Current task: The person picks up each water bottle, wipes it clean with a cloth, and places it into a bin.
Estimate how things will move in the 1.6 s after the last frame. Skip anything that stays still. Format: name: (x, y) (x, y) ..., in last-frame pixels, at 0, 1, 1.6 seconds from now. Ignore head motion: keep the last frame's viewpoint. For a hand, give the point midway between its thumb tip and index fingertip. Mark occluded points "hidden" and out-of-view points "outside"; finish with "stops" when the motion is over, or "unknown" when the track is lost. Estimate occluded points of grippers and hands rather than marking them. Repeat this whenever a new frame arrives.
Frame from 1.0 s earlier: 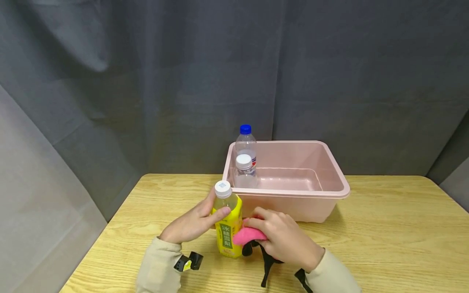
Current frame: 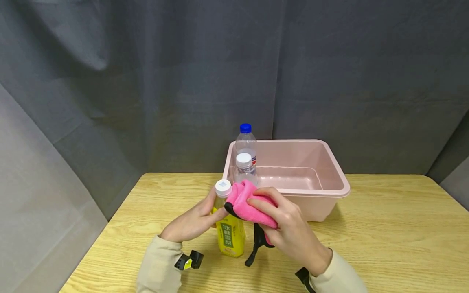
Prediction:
pink cloth with black trim: (253, 208) (252, 242) (262, 211)
right hand: (260, 208) (260, 237) (267, 205)

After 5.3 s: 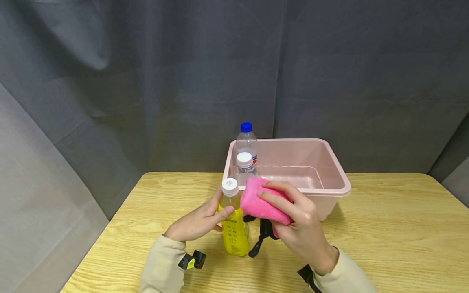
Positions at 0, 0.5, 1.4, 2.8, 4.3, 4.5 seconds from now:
pink cloth with black trim: (264, 207) (259, 209) (258, 251) (260, 204) (260, 220) (265, 208)
right hand: (270, 201) (268, 206) (269, 244) (269, 203) (266, 211) (270, 200)

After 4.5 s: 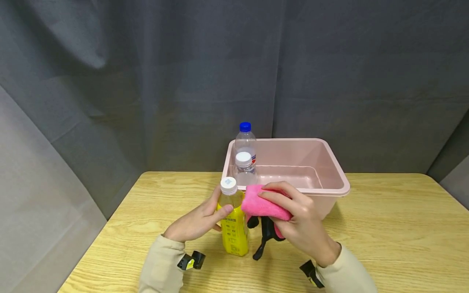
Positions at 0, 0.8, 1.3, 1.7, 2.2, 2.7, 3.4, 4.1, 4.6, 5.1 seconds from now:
pink cloth with black trim: (265, 208) (258, 209) (257, 247) (257, 246) (260, 215) (260, 205) (258, 225) (255, 250) (259, 245) (285, 237)
right hand: (269, 200) (268, 207) (267, 240) (266, 239) (266, 208) (270, 202) (266, 222) (270, 243) (270, 240) (292, 232)

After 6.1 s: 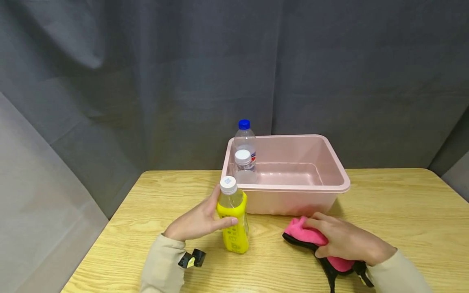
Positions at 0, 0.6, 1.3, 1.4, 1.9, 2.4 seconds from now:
yellow-labeled drink bottle with white cap: (233, 218) (233, 218) (233, 219) (234, 219) (234, 219) (239, 203)
pink cloth with black trim: (317, 240) (331, 244) stops
right hand: (312, 240) (318, 210) (339, 187) stops

